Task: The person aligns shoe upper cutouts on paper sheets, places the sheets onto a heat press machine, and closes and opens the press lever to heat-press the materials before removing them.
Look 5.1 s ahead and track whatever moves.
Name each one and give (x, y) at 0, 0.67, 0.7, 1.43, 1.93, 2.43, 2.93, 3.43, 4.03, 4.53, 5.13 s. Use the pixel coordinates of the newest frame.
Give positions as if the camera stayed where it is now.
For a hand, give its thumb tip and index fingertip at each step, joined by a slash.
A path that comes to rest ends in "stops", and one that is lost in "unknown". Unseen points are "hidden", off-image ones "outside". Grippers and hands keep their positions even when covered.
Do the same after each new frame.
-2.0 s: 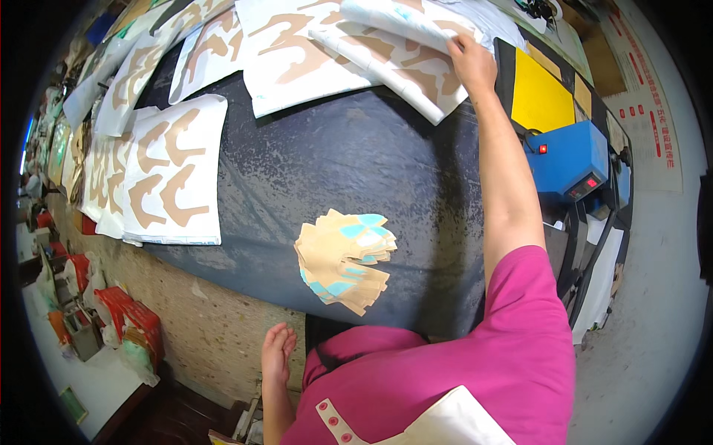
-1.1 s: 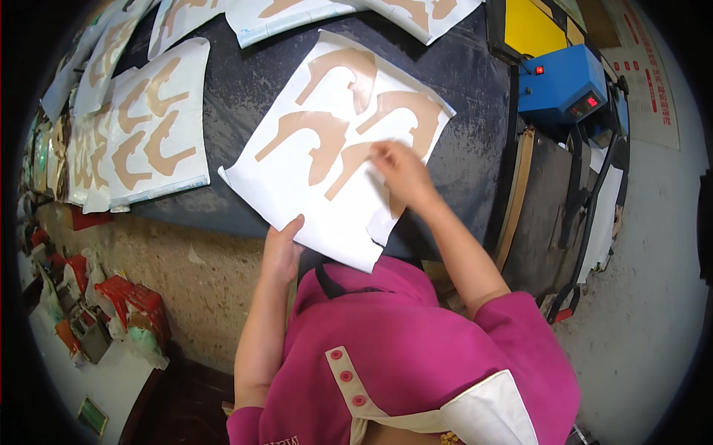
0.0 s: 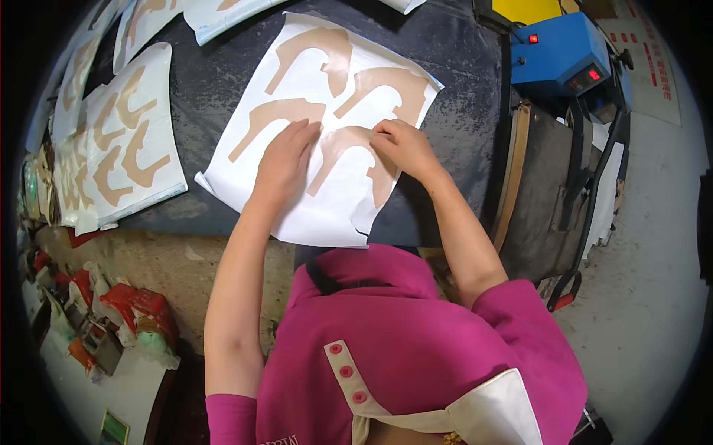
white paper sheet with torn edge: (321, 133) (321, 133) (321, 133) (321, 133) (321, 133) (321, 133) (321, 133) (321, 133) (321, 133) (321, 133) (348, 115)
bunch of beige shoe upper cutouts: (354, 145) (384, 86) (385, 86) (387, 89) (385, 81) (383, 98) (336, 67) (304, 46) (241, 145) (288, 120) (258, 147)
left hand: (305, 146)/(311, 129) (314, 138)/(319, 126) (314, 139)/(318, 126) (316, 132)/(317, 124) (355, 113)/(369, 94) (364, 98)/(364, 74) (310, 67)/(315, 67) (282, 57)/(269, 45) (239, 52)/(251, 60) (264, 120)/(258, 116) (237, 97)/(248, 114)
right hand: (380, 141)/(382, 140) (404, 81)/(405, 79) (406, 82)/(407, 78) (417, 98)/(408, 73) (406, 75)/(404, 61) (403, 94)/(399, 91) (368, 63)/(366, 63) (323, 41)/(336, 34) (263, 137)/(259, 129) (314, 120)/(318, 104) (284, 161)/(290, 149)

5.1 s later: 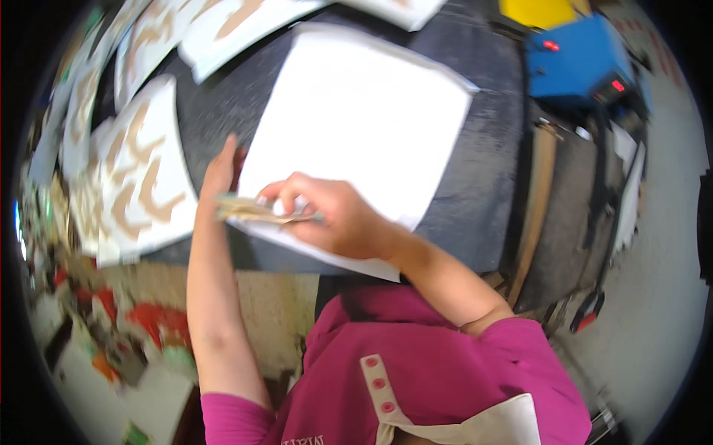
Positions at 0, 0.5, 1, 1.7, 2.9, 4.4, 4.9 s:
white paper sheet with torn edge: (354, 145) (343, 144) (353, 207) (678, 258) (608, 195) (619, 214) (616, 227)
bunch of beige shoe upper cutouts: (262, 211) (403, 334) (509, 359) (554, 342) (648, 228) (637, 193) (638, 197)
left hand: (236, 139)/(251, 154) (250, 149)/(252, 136) unknown
right hand: (291, 223)/(296, 210) (421, 356)/(426, 340) (516, 374)/(522, 366) (559, 353)/(563, 346) (654, 230)/(654, 225) (629, 187)/(632, 179) (639, 245)/(641, 243)

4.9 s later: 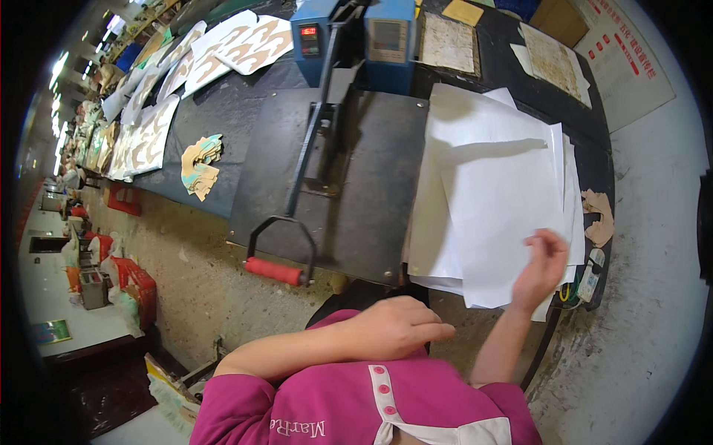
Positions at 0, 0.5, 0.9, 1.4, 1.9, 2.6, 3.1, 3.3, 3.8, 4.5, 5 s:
heat press lid with red-grip lever: (325, 178) (334, 169) (306, 172) (303, 139) (302, 101) stops
small white sheet with two beige cutouts: hidden hidden hidden (282, 224) (282, 224) (333, 192) (254, 201) (198, 223) (162, 263) (141, 197) (126, 125)
left hand: (421, 340)/(446, 329) (247, 299)/(239, 288) (180, 252)/(176, 240) (278, 249)/(284, 248) (334, 263)/(342, 260) (330, 256)/(331, 266) (238, 256)/(248, 258) (201, 261)/(207, 258) (157, 268)/(159, 257) (115, 223)/(116, 218) (108, 120)/(113, 116)
right hand: (537, 241)/(540, 236) (296, 268)/(294, 264) (231, 220)/(221, 215) unknown

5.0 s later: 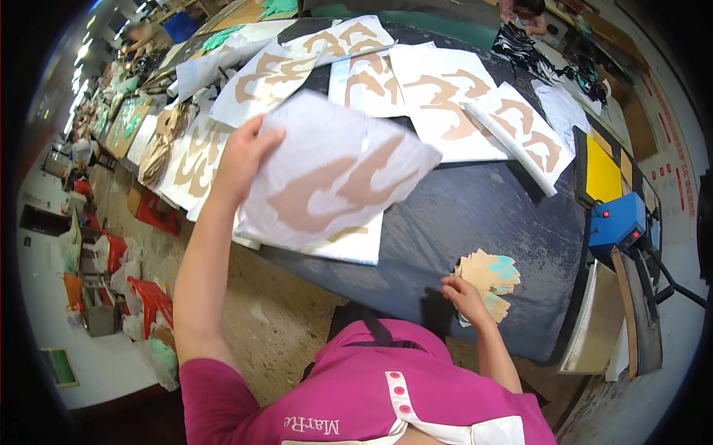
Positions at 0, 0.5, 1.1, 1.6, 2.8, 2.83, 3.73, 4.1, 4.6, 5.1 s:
small white sheet with two beige cutouts: (334, 172) (319, 61) (310, 88) stops
curled white sheet with four beige cutouts: (521, 133) (521, 133) (521, 133) (525, 136) (428, 193) (420, 198) (389, 218) (369, 204) (392, 80) (425, 82)
left hand: (279, 133)/(285, 125) (267, 57)/(270, 56) (249, 97)/(237, 99) (188, 216)/(180, 213) (371, 194)/(375, 190) (374, 197)/(376, 191) (341, 205)/(342, 188) (328, 178)/(330, 163) (378, 31)/(378, 22) (375, 64)/(358, 67)
right hand: (445, 289)/(441, 283) (414, 316)/(414, 311) (410, 316)/(411, 311) (527, 197)/(539, 184) (406, 219)/(401, 203) (398, 226)/(393, 210) (468, 288)/(483, 280) (478, 287)/(485, 280) (469, 297)/(478, 285) (473, 316)/(485, 306)

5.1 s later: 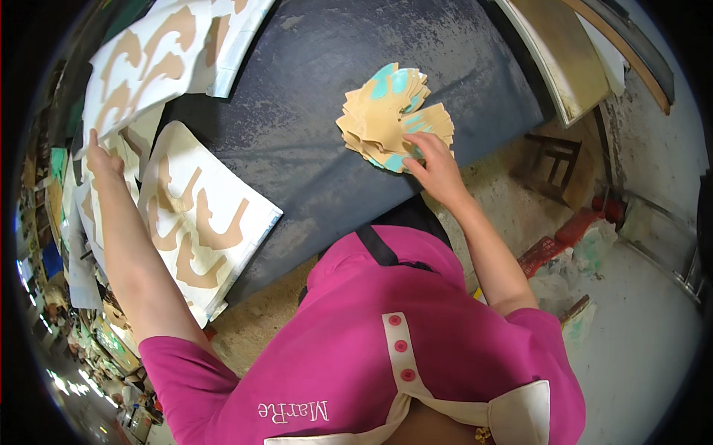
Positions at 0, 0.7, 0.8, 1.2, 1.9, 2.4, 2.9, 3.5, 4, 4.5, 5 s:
curled white sheet with four beige cutouts: (145, 65) (172, 87) stops
handful of tan cutouts with teal patches: (384, 117) (383, 121) (384, 120) (381, 127) (428, 115) (455, 134) (448, 119) (474, 127) (485, 132) (488, 153) (505, 146)
tan cutout with teal patches: hidden hidden hidden hidden hidden hidden hidden (512, 95) (529, 20) outside (532, 4)
left hand: (99, 129)/(101, 143) (354, 158)/(357, 148) (358, 156)/(360, 146) (387, 147)/(376, 136) (424, 117)/(418, 107) (432, 120)/(430, 96) (397, 97)/(425, 84) (443, 97)/(452, 87) (471, 122)/(458, 111) (471, 144)/(465, 137) (486, 135)/(485, 130)
right hand: (408, 160)/(409, 138) (403, 121)/(404, 119) (404, 121)/(404, 119) (394, 137)/(386, 133) (437, 95)/(411, 76) (463, 112)/(445, 103) (459, 89)/(454, 81) (514, 81)/(515, 76) (543, 25)/(544, 12) (502, 4)/outside (514, 71)/(500, 61)

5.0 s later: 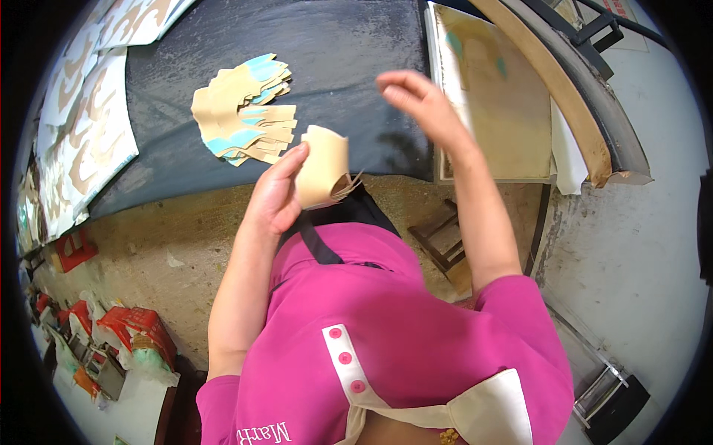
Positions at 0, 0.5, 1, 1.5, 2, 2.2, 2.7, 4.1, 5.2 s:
handful of tan cutouts with teal patches: (323, 167) (327, 179) (289, 177) (342, 200) (346, 221) (346, 222) (368, 195) (449, 217) (523, 184)
tan cutout with teal patches: hidden (344, 175) (489, 93) (482, 100) (490, 96) (482, 98) (477, 90) (470, 89) (470, 89)
tan cutout with teal patches: hidden hidden hidden hidden hidden hidden hidden (525, 103) (563, 107)
left hand: (302, 145)/(317, 144) (307, 144)/(322, 142) (257, 159)/(276, 149) (311, 187)/(326, 177) (316, 215)/(328, 203) (316, 214)/(329, 201) (339, 179)/(354, 172) (426, 210)/(435, 199) (524, 178)/(517, 168)
right hand: (389, 92)/(385, 79) (353, 163)/(359, 157) (501, 83)/(505, 78) (470, 107)/(482, 85) (437, 72)/(443, 48) (462, 93)/(472, 70) (459, 109)/(469, 85) (517, 103)/(519, 86) (528, 174)/(521, 162)

